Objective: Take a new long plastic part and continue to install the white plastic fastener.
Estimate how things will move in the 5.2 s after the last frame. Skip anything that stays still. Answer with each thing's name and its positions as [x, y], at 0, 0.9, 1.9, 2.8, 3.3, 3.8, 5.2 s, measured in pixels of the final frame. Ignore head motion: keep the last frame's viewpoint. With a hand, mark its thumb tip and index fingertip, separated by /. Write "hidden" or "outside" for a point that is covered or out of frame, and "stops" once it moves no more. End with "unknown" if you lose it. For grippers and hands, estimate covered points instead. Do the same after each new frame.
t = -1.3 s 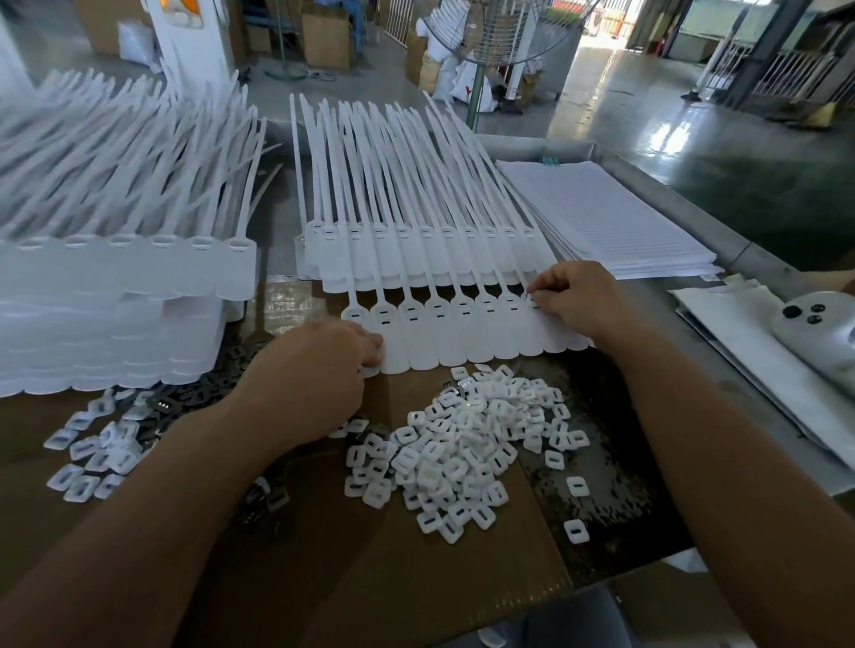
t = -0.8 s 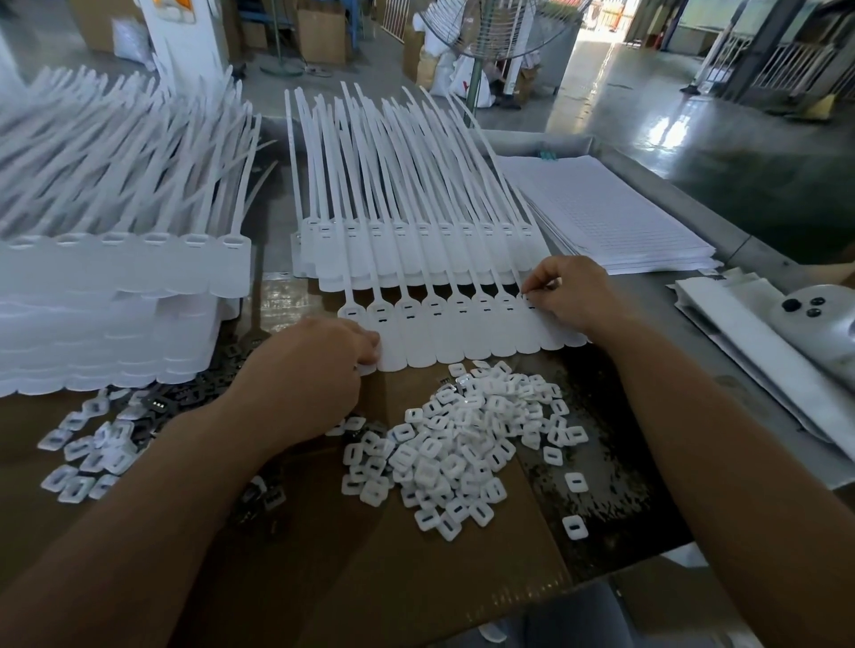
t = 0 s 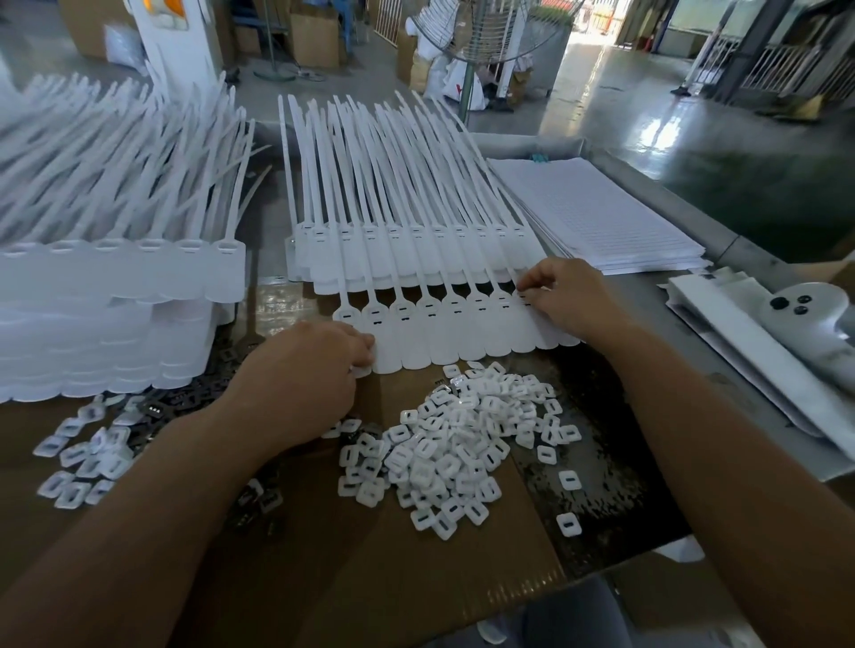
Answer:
small white square fastener: hidden [539, 377] [546, 288] [542, 296] [544, 299] [545, 291] [545, 291]
small white square fastener: hidden hidden hidden hidden hidden [546, 389] [565, 288]
right hand: [519, 288]/[511, 283] [528, 388]/[537, 372] [549, 282]/[542, 282] [538, 299]/[544, 293] [539, 296]/[540, 294] [541, 396]/[541, 384] [563, 288]/[558, 284]

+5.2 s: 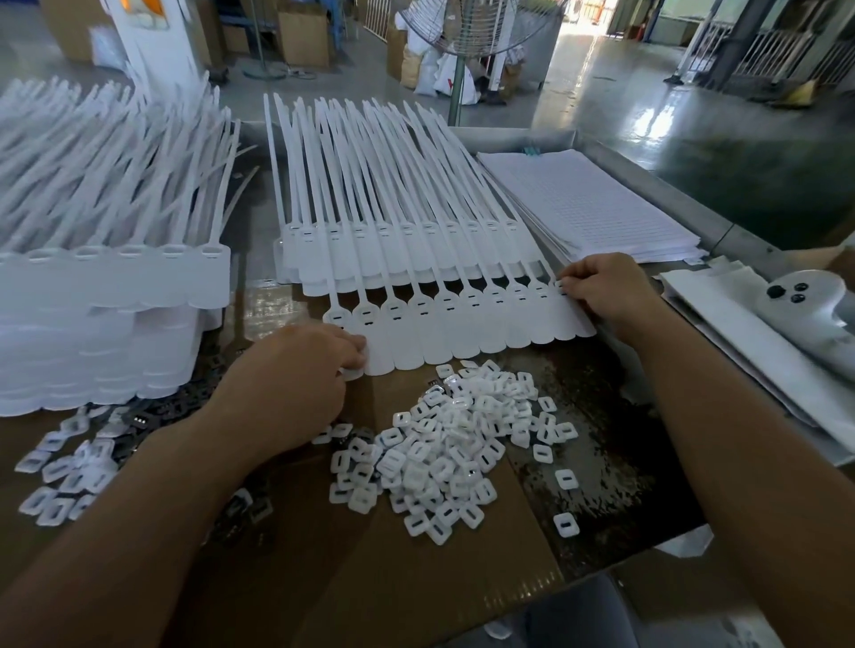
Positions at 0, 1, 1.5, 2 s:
white plastic seal tie strip: [458, 322] [458, 320] [462, 324] [454, 245]
small white square fastener: [517, 290] [517, 290] [524, 290] [541, 203]
small white square fastener: [538, 287] [538, 287] [548, 286] [566, 202]
small white square fastener: [560, 283] [561, 281] [573, 281] [597, 199]
left hand: [334, 359]/[377, 338] [318, 327]/[338, 297] [357, 350]/[343, 320] [318, 258]/[322, 268]
right hand: [558, 283]/[553, 279] [556, 278]/[559, 272] [569, 311]/[566, 274] [578, 236]/[586, 212]

